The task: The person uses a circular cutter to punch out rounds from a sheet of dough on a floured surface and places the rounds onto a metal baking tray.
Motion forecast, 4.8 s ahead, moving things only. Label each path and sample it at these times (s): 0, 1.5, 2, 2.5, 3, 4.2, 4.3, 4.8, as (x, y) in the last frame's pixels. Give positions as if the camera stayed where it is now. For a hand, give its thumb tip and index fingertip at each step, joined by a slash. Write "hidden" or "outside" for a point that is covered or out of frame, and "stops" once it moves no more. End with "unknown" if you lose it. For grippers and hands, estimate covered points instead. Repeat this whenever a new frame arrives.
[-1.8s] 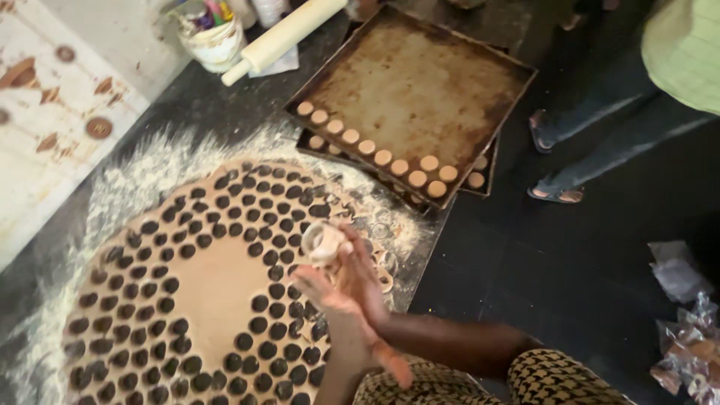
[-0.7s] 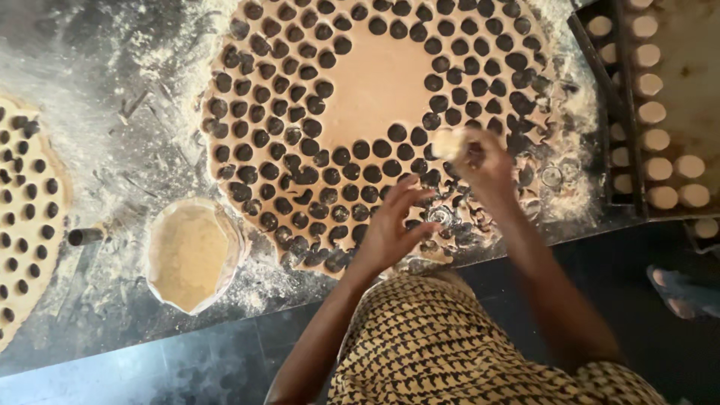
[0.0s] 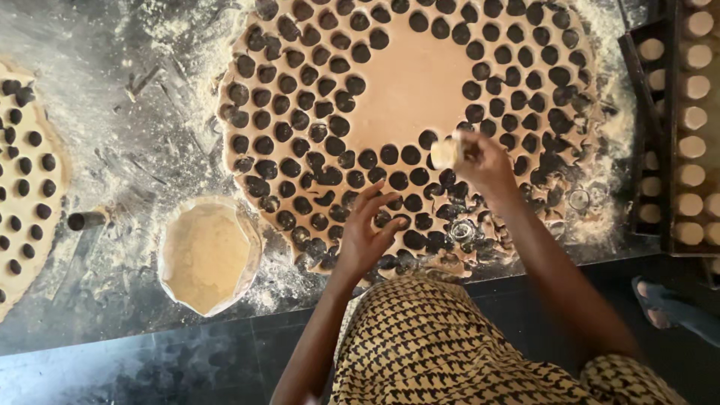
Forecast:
small circular dough cutter: (449, 153) (432, 12) (433, 154) (435, 37) (435, 35) (458, 43) (452, 40) (466, 44)
tan dough round: hidden hidden (400, 164) (370, 181) (372, 165) hidden hidden hidden
tan dough round: hidden hidden hidden hidden hidden (359, 184) (361, 176) (371, 154)
left hand: (404, 222)/(395, 195) (375, 196)/(363, 169) (383, 141)/(396, 147) (359, 161)/(370, 161) (363, 147)/(375, 145) (338, 157)/(356, 169) (340, 157)/(359, 161) (360, 142)/(371, 138)
right hand: (454, 163)/(458, 135) (448, 11)/(446, 3) (437, 167)/(450, 138) (437, 48)/(439, 19) (436, 36)/(443, 19) (457, 56)/(465, 25) (451, 50)/(457, 28) (471, 45)/(475, 30)

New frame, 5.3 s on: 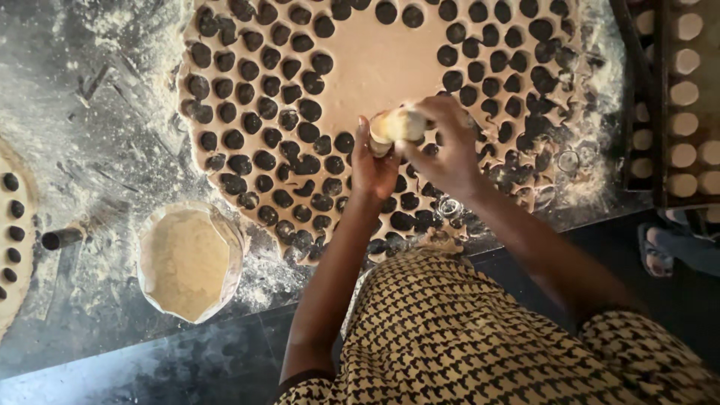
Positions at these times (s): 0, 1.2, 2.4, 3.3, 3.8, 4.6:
small circular dough cutter: (405, 125) (438, 30) (460, 119) (432, 172) (416, 187) hidden
tan dough round: (380, 139) hidden hidden (373, 173) (373, 186) hidden
tan dough round: hidden (356, 131) (390, 151) (382, 170) (378, 185) hidden
tan dough round: hidden hidden (390, 136) (401, 165) (385, 181) (399, 194)
left hand: (358, 119)/(384, 112) (341, 132)/(354, 112) (379, 146)/(383, 127) (384, 185)/(377, 148) (364, 192)/(375, 161) (381, 196)/(393, 165)
right hand: (403, 137)/(412, 105) (441, 31)/(447, 5) (454, 136)/(475, 100) (400, 183)/(399, 149) (391, 213)/(381, 156) (413, 213)/(399, 177)

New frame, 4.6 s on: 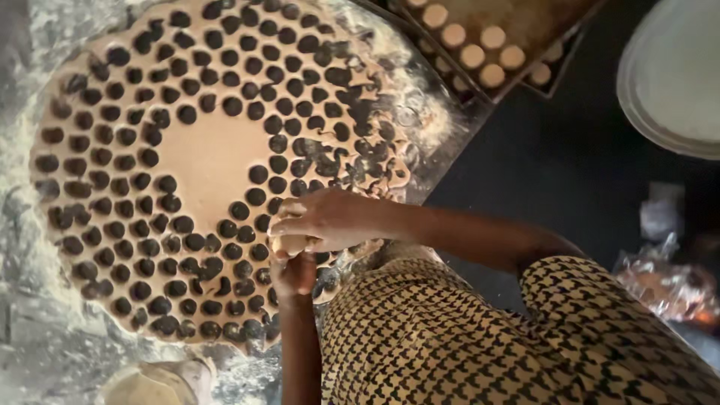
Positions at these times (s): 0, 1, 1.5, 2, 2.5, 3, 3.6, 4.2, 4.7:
small circular dough cutter: hidden hidden (532, 24) (513, 56) (540, 10) (528, 31) (514, 56) hidden hidden
tan dough round: hidden hidden hidden (463, 76) hidden hidden hidden (438, 102) (419, 113)
tan dough round: hidden hidden hidden (469, 70) (452, 85) (428, 97) (447, 88) (483, 19) (462, 30)
tan dough round: hidden (425, 98) (417, 97) (469, 70) (511, 23) (497, 39) (512, 22) stops
tan dough round: (291, 242) (514, 56) (517, 59) (522, 53) (528, 45) stops
left hand: (280, 254)/(279, 221) (421, 101)/(411, 77) (408, 100)/(395, 75) (446, 66)/(453, 47) (433, 77)/(440, 66) (404, 94)/(409, 80) (415, 82)/(432, 64) (410, 95)/(425, 75) (390, 109)/(402, 87)
right hand: (310, 250)/(272, 233) (523, 65)/(519, 36) (527, 71)/(519, 42) (499, 90)/(482, 38) (518, 38)/outside (504, 39)/(497, 10) (492, 81)/(478, 43) (481, 42)/(470, 13) (470, 51)/(454, 19)

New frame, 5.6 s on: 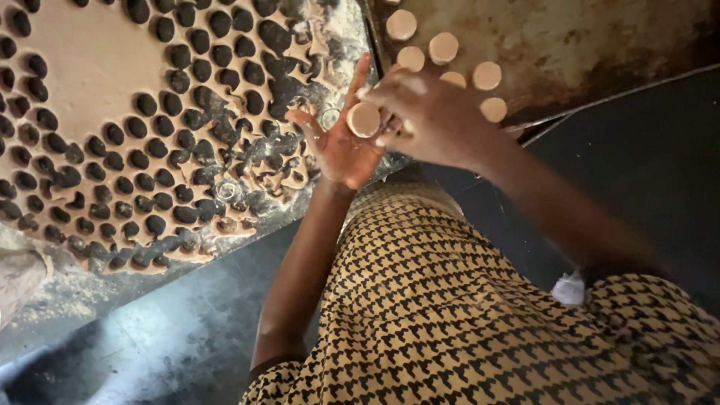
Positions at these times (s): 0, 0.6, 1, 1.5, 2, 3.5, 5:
small circular dough cutter: hidden hidden hidden (372, 95) (237, 257) (53, 159) outside
tan dough round: (363, 119) (498, 35) (476, 36) (481, 44) (481, 44) hidden hidden
left hand: (288, 116)/(365, 61) (301, 107)/(370, 65) (267, 117)/(338, 60) (274, 144)/(298, 102) (257, 246)/(244, 223) (58, 195)/(56, 186) (126, 266)/(93, 245)
right hand: (381, 141)/(368, 97) (488, 60)/(501, 14) (475, 59)/(478, 10) (357, 76)/(346, 57) (210, 300)/(179, 263) (86, 157)/(59, 128) outside

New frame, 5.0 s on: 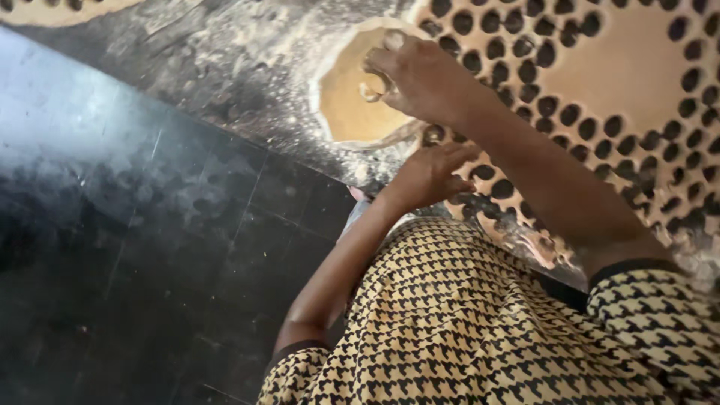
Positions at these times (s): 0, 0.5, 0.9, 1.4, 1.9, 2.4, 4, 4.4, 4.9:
small circular dough cutter: (375, 85) (390, 72) (590, 139) (550, 147) (615, 30) (602, 29) hidden (653, 33) (591, 97)
stack of dough rounds: hidden hidden hidden hidden hidden hidden hidden (507, 101) (529, 108)
left hand: (470, 188)/(476, 152) (462, 189)/(473, 156) (488, 168)/(502, 136) (521, 147)/(533, 110) (512, 137)/(522, 103) (511, 119)/(521, 86) (527, 96)/(530, 93) (514, 78)/(519, 89) (525, 78)/(547, 90)
right hand: (387, 95)/(371, 62) (411, 85)/(405, 47) (568, 153)/(574, 117) (544, 162)/(565, 139) (616, 34)/(634, 8) (590, 45)/(604, 19) unknown

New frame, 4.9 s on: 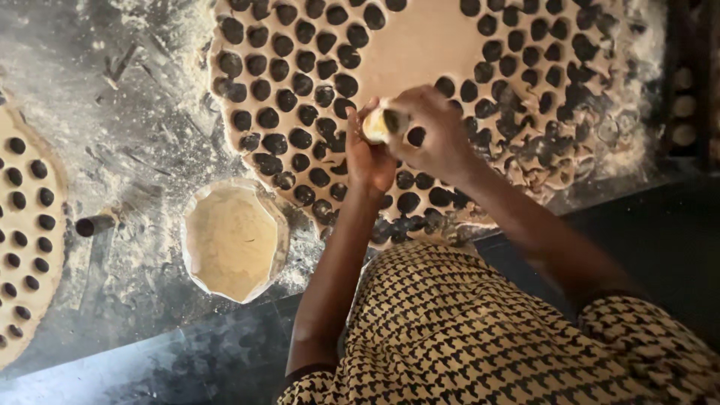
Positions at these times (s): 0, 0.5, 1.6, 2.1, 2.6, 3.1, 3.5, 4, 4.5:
small circular dough cutter: (381, 124) (469, 51) (472, 15) (408, 127) (434, 105) (472, 21) (446, 15) (500, 18) (434, 139)
stack of dough rounds: (370, 133) (357, 145) (369, 119) (394, 138) (396, 125) (365, 134) (364, 122) (382, 123) (404, 152)
left hand: (347, 117)/(370, 111) (324, 130)/(358, 133) (353, 109)/(368, 102) (370, 116)/(398, 109) (369, 111)/(396, 105) (339, 130)/(362, 115) (350, 119)/(356, 102) (375, 127)/(377, 101) (386, 148)/(397, 120)
right hand: (397, 134)/(405, 105) (474, 60)/(484, 35) (486, 28)/(490, 7) (423, 139)/(431, 108) (440, 120)/(456, 85) (476, 27)/outside (442, 23)/outside (508, 39)/(524, 6) (452, 147)/(460, 113)

